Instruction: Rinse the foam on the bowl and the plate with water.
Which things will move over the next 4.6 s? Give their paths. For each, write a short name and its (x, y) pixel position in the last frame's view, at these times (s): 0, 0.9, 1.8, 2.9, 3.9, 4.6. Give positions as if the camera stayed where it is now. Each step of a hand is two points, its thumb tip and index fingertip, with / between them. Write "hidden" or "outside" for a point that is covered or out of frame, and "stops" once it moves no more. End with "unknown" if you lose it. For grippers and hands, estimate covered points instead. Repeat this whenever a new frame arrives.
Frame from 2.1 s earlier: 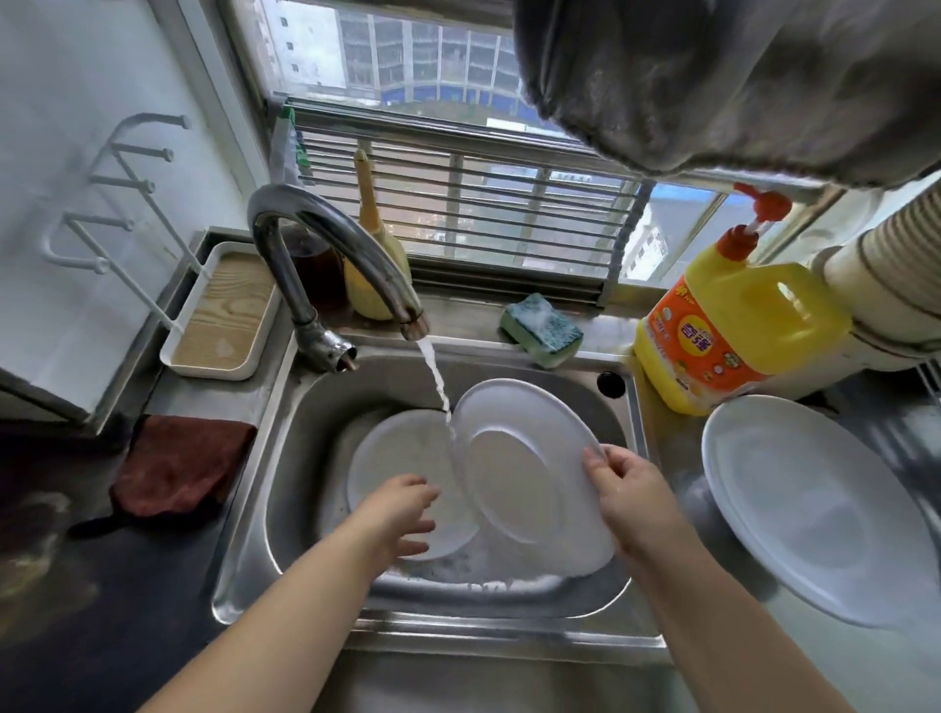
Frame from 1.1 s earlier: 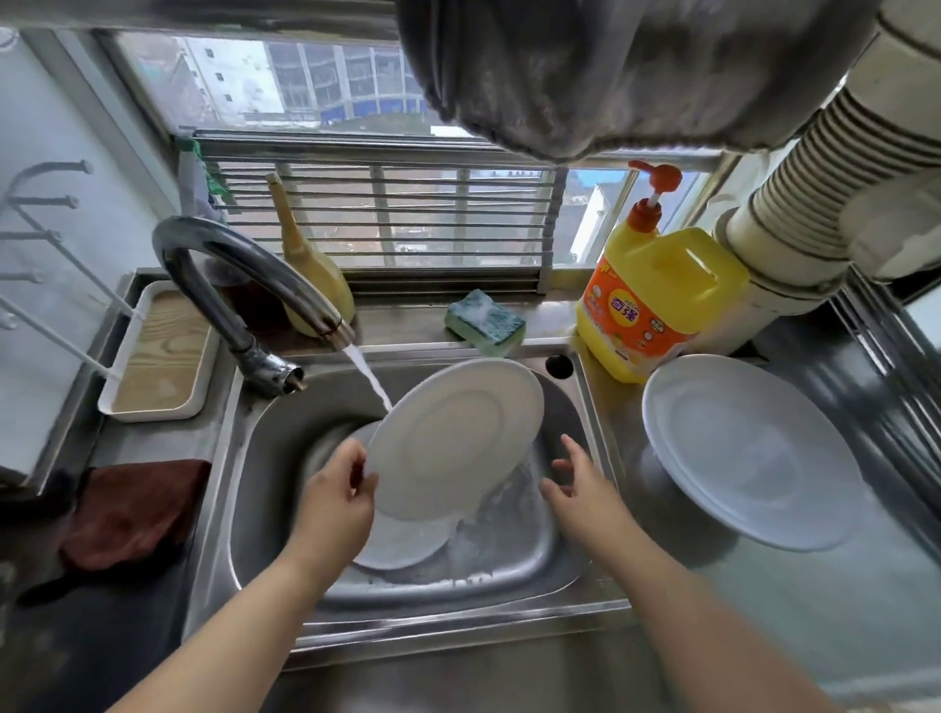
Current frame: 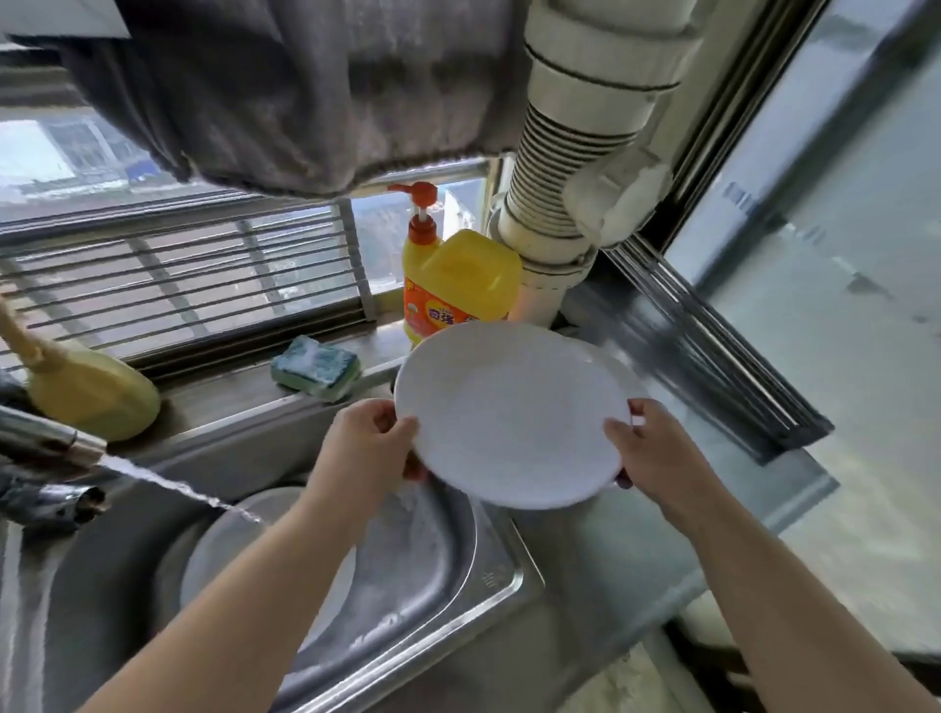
white plate: (512, 415) (573, 410) hidden (533, 424) stops
white plate: (257, 566) (257, 566) (265, 569) (265, 517) (270, 564) (300, 463)
left hand: (405, 415)/(423, 427) (331, 518)/(333, 530) (197, 640)/(203, 642) (201, 598)/(223, 582) (184, 660)/(199, 639) (241, 548)/(232, 516)
right hand: (610, 420)/(607, 411) (643, 395)/(656, 381) (341, 547)/(354, 543) (341, 505)/(342, 491) (350, 505)/(355, 509) (373, 470)/(375, 439)

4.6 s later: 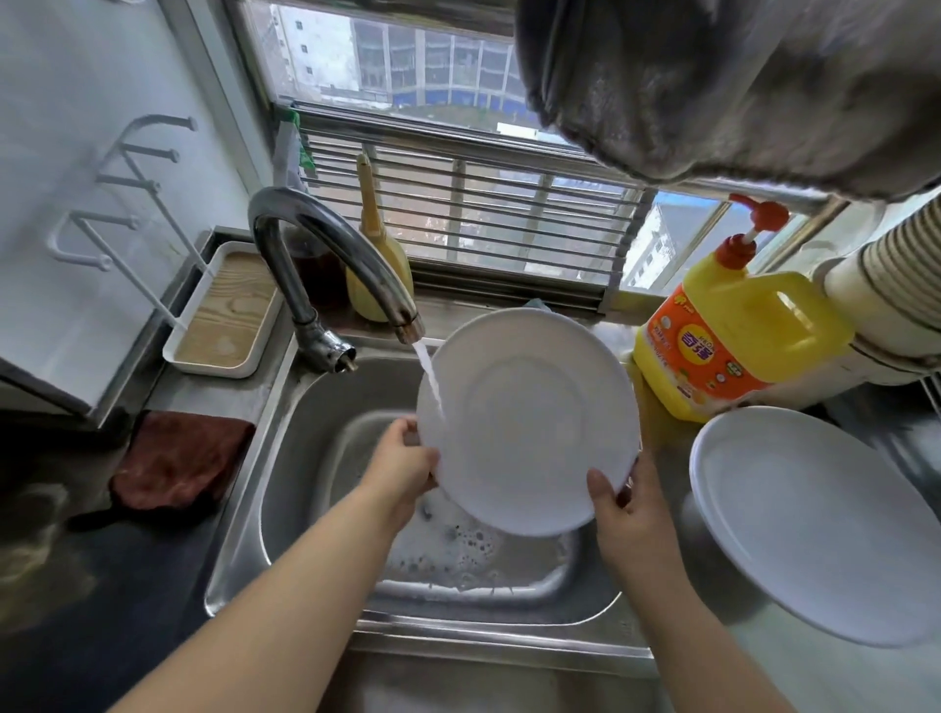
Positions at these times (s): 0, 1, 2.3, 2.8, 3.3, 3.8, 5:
white plate: (529, 422) (462, 511) (445, 458) (456, 462) (483, 421) (412, 392) (428, 441)
left hand: (433, 460)/(439, 430) (357, 555)/(377, 553) (372, 470)/(385, 444) (417, 440)/(424, 418) (428, 404)/(445, 389) (347, 383)/(364, 358) (355, 479)/(369, 460)
right hand: (586, 464)/(602, 437) (553, 498)/(545, 498) (535, 478)/(523, 475) (513, 501)/(491, 499) (545, 468)/(531, 456) (505, 430)/(488, 423) (519, 435)/(500, 430)

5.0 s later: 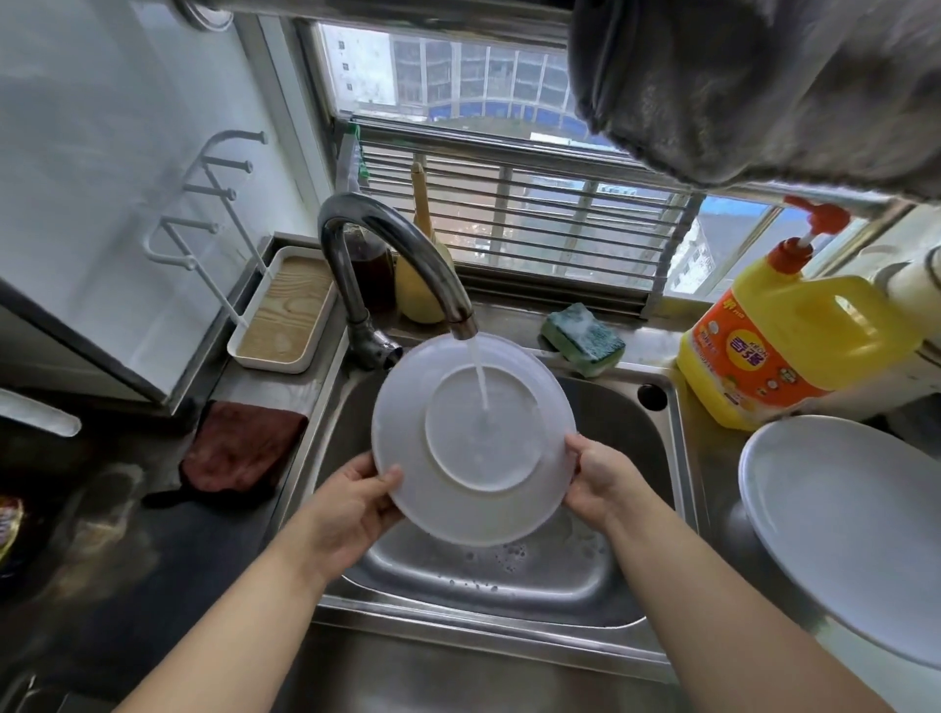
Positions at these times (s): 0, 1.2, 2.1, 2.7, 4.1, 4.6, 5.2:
white plate: (473, 438) (496, 429) (488, 446) (483, 430) (552, 406) (475, 452) (552, 457)
left hand: (404, 471)/(417, 454) (437, 448)/(432, 429) (421, 429)/(445, 437) (403, 457)/(424, 470) (471, 387)/(479, 388) (400, 447)/(409, 443) (393, 413)/(402, 419)
right hand: (562, 436)/(541, 431) (557, 490)/(528, 461) (545, 473)/(548, 473) (543, 441)/(527, 443) (593, 468)/(589, 441) (549, 454)/(527, 449) (570, 433)/(570, 438)

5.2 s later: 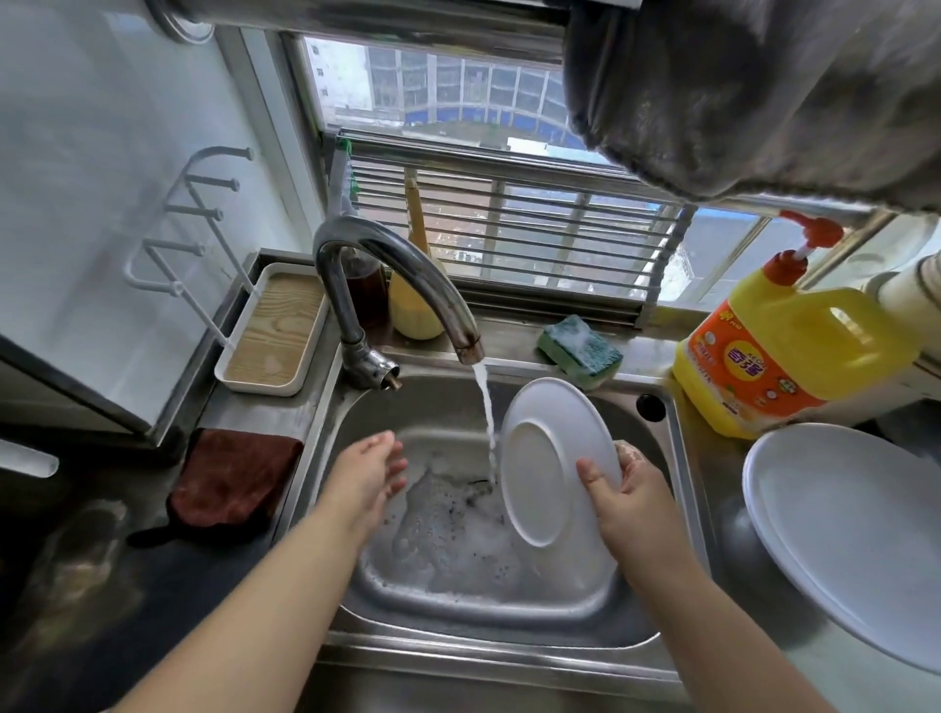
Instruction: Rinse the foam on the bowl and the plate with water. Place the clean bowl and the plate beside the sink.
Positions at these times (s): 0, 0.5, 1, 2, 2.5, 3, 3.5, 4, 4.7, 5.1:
white plate: (560, 478) (559, 516) (550, 512) (550, 511) (770, 527) (819, 527) (833, 534) (845, 523) stops
left hand: (391, 434)/(401, 440) (385, 357)/(404, 386) (395, 373)/(412, 398) (474, 516)/(480, 524) (717, 491)/(717, 490) (783, 494)/(737, 480) (795, 492)/(766, 476) (651, 491)/(653, 495) (403, 553)/(403, 549) (406, 544)/(410, 537)
right hand: (578, 453)/(577, 458) (570, 479)/(570, 482) (569, 475)/(572, 476) (604, 595)/(596, 588) outside/(896, 623) outside/(937, 614) outside/(933, 637) (821, 572)/(829, 552) (552, 552)/(550, 545) (540, 533)/(530, 499)

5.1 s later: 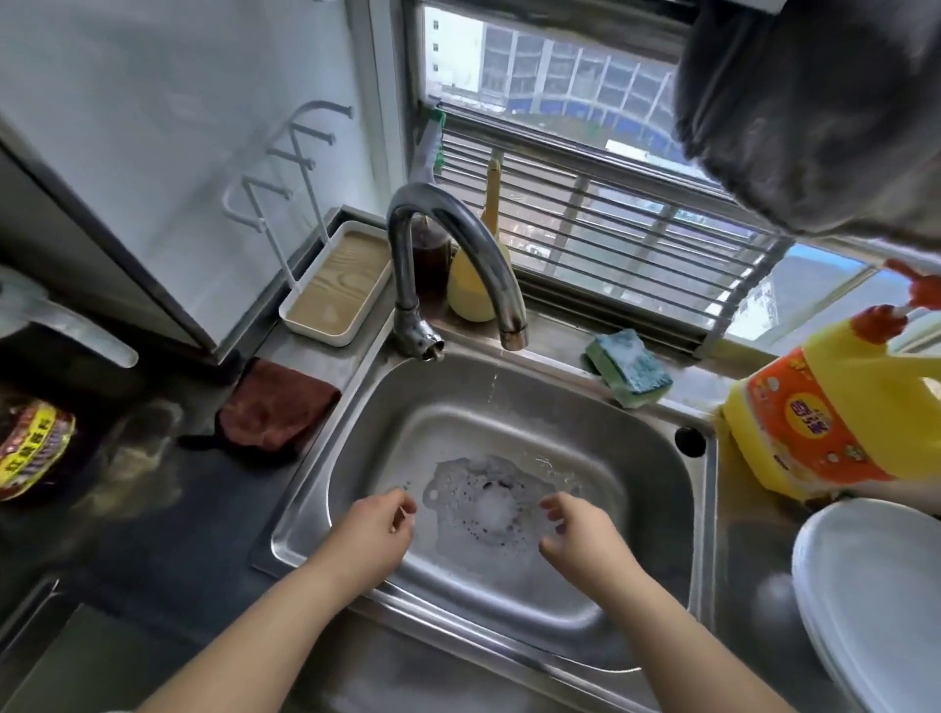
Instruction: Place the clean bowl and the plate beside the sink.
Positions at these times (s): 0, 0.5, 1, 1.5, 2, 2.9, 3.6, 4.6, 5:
green and blue sponge: (628, 368) (631, 354) (621, 363) (458, 445) (328, 281) (324, 312) stops
yellow dish soap jug with red pump: (835, 409) (835, 409) (835, 409) (835, 409) (835, 409) (835, 409) (813, 382) (581, 285) (588, 286)
left hand: (414, 510)/(418, 505) (436, 458)/(439, 454) (430, 461)/(435, 458) (356, 434)/(362, 424) (254, 389)/(263, 381) (495, 446)/(494, 447) (661, 405)/(659, 406) (463, 379)/(463, 377) (411, 421)/(413, 422)
right hand: (544, 535)/(542, 501) (609, 383)/(663, 359) (597, 386)/(655, 370) (442, 467)/(476, 452) (302, 283)/(373, 289) (647, 438)/(649, 430) (914, 363)/(930, 344) (616, 245)/(637, 201) (571, 422)/(579, 400)

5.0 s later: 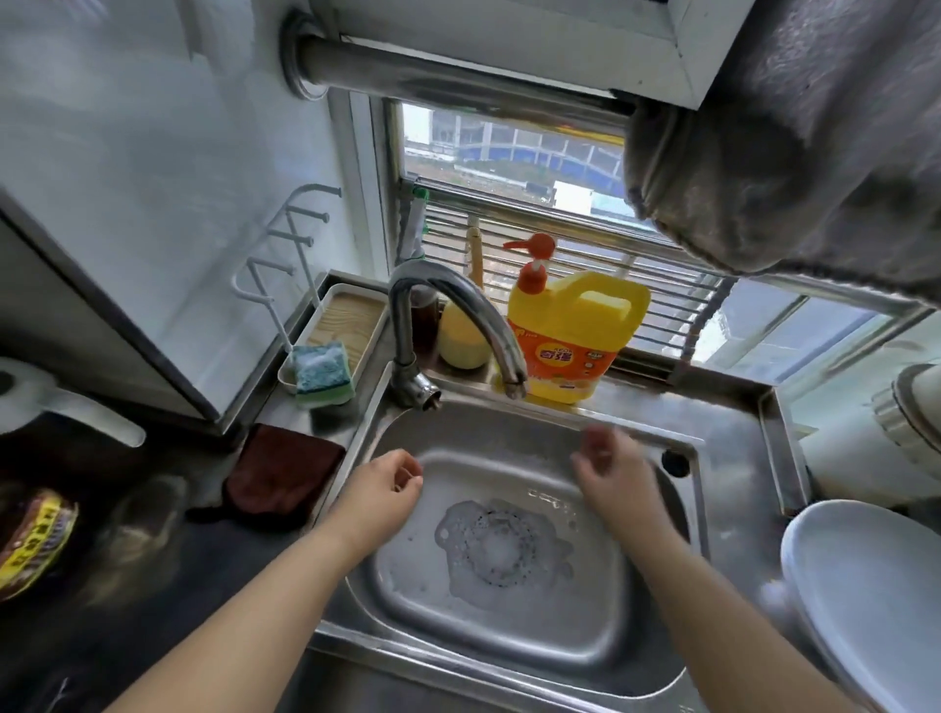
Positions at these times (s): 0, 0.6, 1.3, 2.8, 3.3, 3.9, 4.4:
dark red cloth: (281, 472) (259, 469) (318, 483) (609, 636) (297, 486) (289, 444) (233, 684)
left hand: (421, 472)/(422, 472) (231, 514)/(236, 506) (288, 465)/(318, 476) (571, 615)/(568, 604) (227, 529)/(237, 525) (95, 566)/(110, 556) (111, 574)/(128, 565)
right hand: (570, 457)/(574, 436) (272, 484)/(289, 440) (330, 479)/(318, 462) (608, 614)/(604, 608) (282, 522)/(286, 459) (246, 469)/(268, 421) outside/(193, 664)

